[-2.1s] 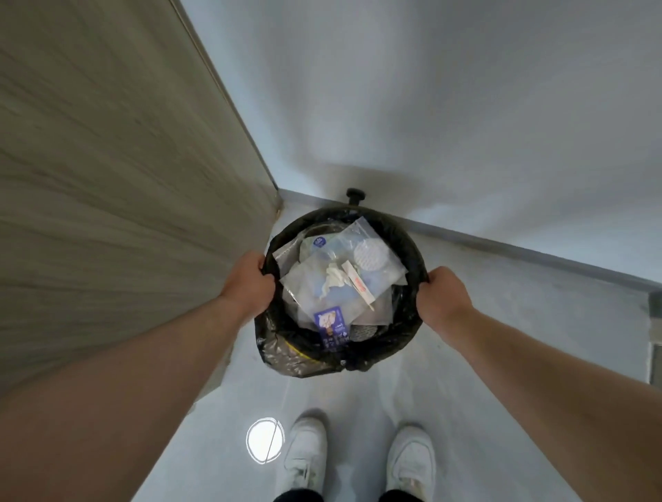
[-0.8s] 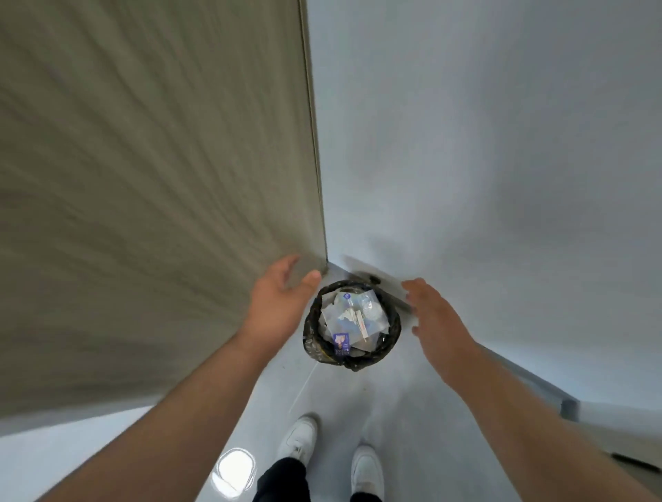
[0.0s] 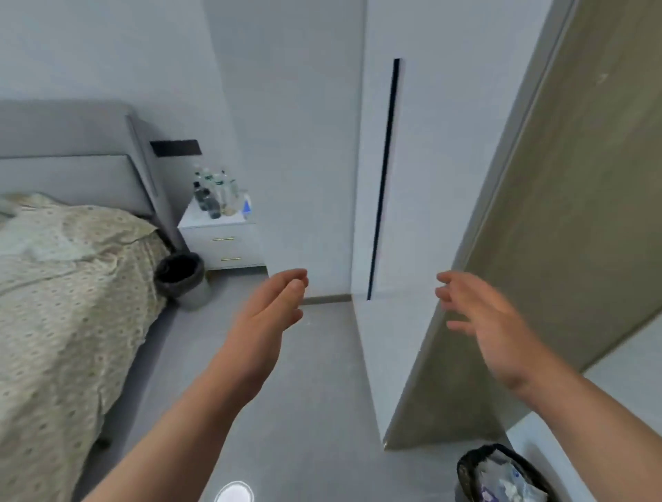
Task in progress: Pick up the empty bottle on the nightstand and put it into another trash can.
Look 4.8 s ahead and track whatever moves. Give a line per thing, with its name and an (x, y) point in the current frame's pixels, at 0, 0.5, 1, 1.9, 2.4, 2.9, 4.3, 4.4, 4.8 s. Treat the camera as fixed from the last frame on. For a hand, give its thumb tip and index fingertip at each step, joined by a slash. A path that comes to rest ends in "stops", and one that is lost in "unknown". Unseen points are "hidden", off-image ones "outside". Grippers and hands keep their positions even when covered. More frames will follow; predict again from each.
small dark bottle with black cap: (212, 205) (212, 205) (212, 205) (212, 205) (212, 205) (212, 205) (180, 251) stops
small clear plastic piece: hidden hidden hidden (192, 208) (192, 208) hidden (176, 268) (181, 276) (176, 263)
left hand: (304, 284)/(313, 271) outside (40, 210)/(63, 217) (112, 130)/(120, 133) (140, 130)/(145, 135) (177, 180)/(178, 184) (173, 266)/(173, 268) (178, 275)/(178, 278) (173, 266)/(174, 265)
right hand: (446, 272)/(431, 268) (162, 254)/(165, 247) (177, 199)/(174, 197) (173, 125)/(171, 121) (185, 138)/(190, 143) (195, 180)/(199, 176) (175, 246)/(175, 242) (180, 254)/(180, 249) (182, 249)/(183, 246)

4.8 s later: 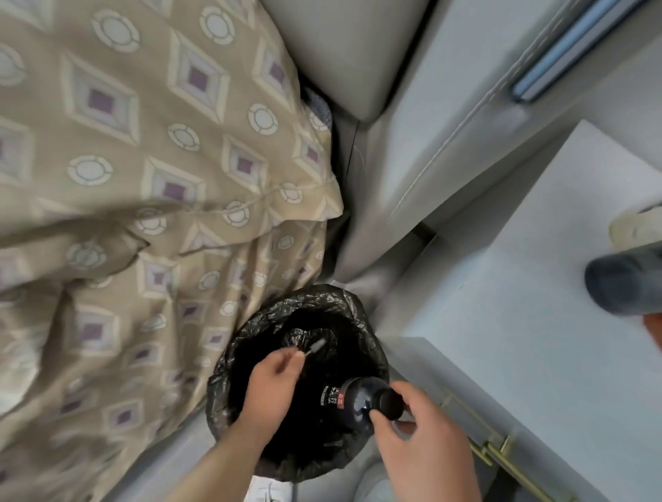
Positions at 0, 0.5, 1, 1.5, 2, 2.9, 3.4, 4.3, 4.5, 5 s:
small dark bottle with black cap: (357, 401) (304, 354) (292, 337) hidden hidden hidden hidden hidden hidden hidden
small dark bottle with black cap: (626, 282) (626, 282) (626, 282) (626, 282) (628, 258) (457, 320) (299, 345) hidden hidden hidden
clear bottle with white cap and green label: outside outside outside outside outside outside (403, 454) (323, 361) (316, 348) (331, 345)
small clear plastic piece: (316, 347) (305, 353) (294, 359) hidden hidden hidden hidden hidden hidden hidden
left hand: (300, 357)/(304, 354) (276, 425)/(226, 340) (263, 417)/(233, 340) unknown
right hand: (364, 413)/(375, 378) (315, 355)/(327, 338) (298, 336)/(309, 325) unknown

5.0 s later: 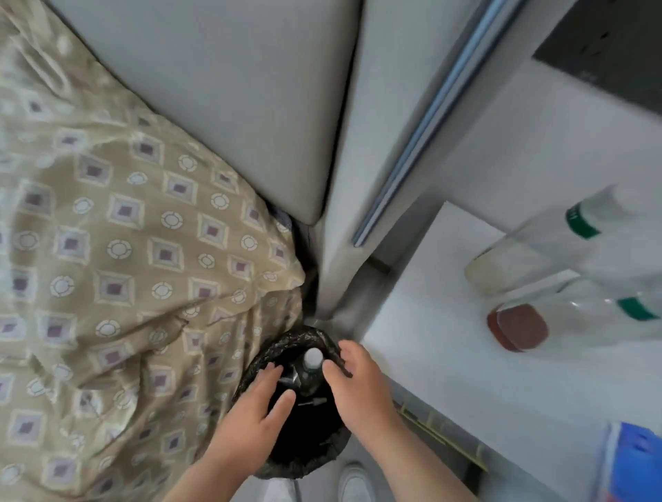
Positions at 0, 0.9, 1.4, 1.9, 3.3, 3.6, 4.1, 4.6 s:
clear bottle with white cap and green label: (543, 246) (578, 244) (507, 286) (259, 393) (272, 373) stops
clear white-capped bottle with reddish residue: (569, 319) (559, 315) (574, 324) (423, 399) (305, 405) (318, 429) stops
left hand: (299, 386)/(284, 357) (653, 230)/(643, 186) (543, 247)/(590, 154) (254, 367)/(244, 342) (265, 425)/(253, 403) (268, 425)/(255, 403) (419, 370)/(392, 316) (472, 385)/(440, 305)
right hand: (323, 356)/(331, 337) outside outside (485, 435)/(518, 388) (307, 396)/(310, 394) (303, 390)/(307, 380) (483, 352)/(462, 338) outside

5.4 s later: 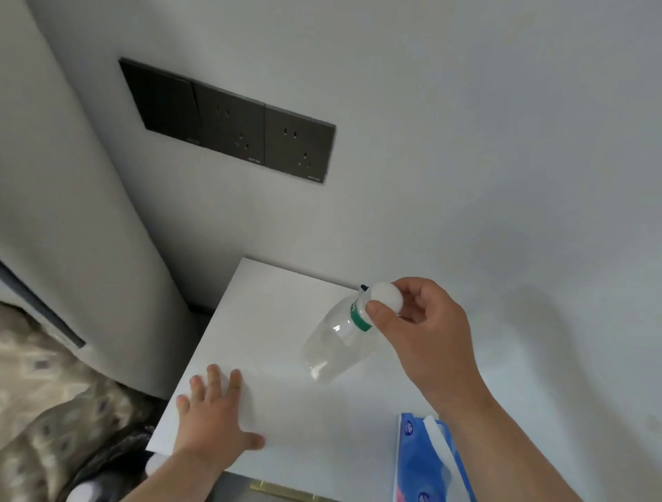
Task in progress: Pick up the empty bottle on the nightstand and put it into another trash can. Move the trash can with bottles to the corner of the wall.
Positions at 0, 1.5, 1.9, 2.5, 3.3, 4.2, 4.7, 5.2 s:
gray trash can with black liner: (109, 471) outside outside outside hidden hidden hidden hidden
left hand: (267, 430)/(235, 362) outside outside outside unknown
right hand: (369, 305)/(385, 291) (136, 476)/(143, 494) (172, 471)/(164, 490) outside unknown

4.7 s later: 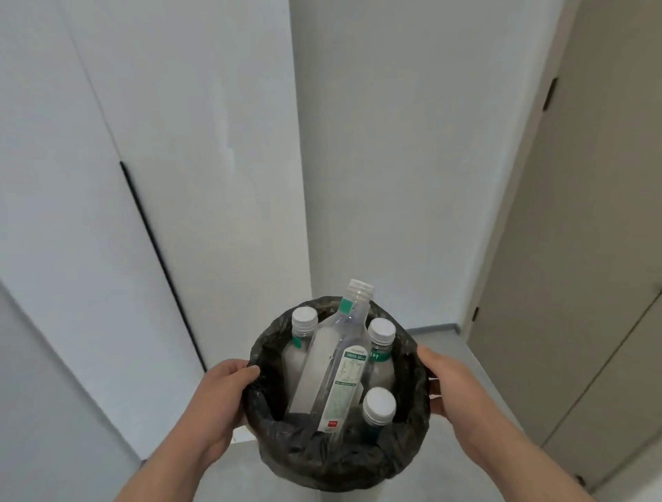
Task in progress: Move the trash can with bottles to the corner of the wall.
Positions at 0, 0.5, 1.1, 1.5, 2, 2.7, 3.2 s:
gray trash can with black liner: (337, 395) (412, 294) (448, 248) (441, 232) (426, 260) (411, 318) (406, 326)
left hand: (258, 373)/(266, 379) (363, 274)/(369, 278) (408, 239)/(411, 241) (408, 230)/(408, 233) (402, 262)/(402, 262) (391, 322)/(392, 320) (388, 331)/(388, 329)
right hand: (416, 346)/(393, 365) (474, 275)/(457, 286) (487, 234)/(478, 239) (471, 220)/(466, 224) (448, 255)/(445, 253) (432, 317)/(428, 313) (427, 325)/(422, 320)

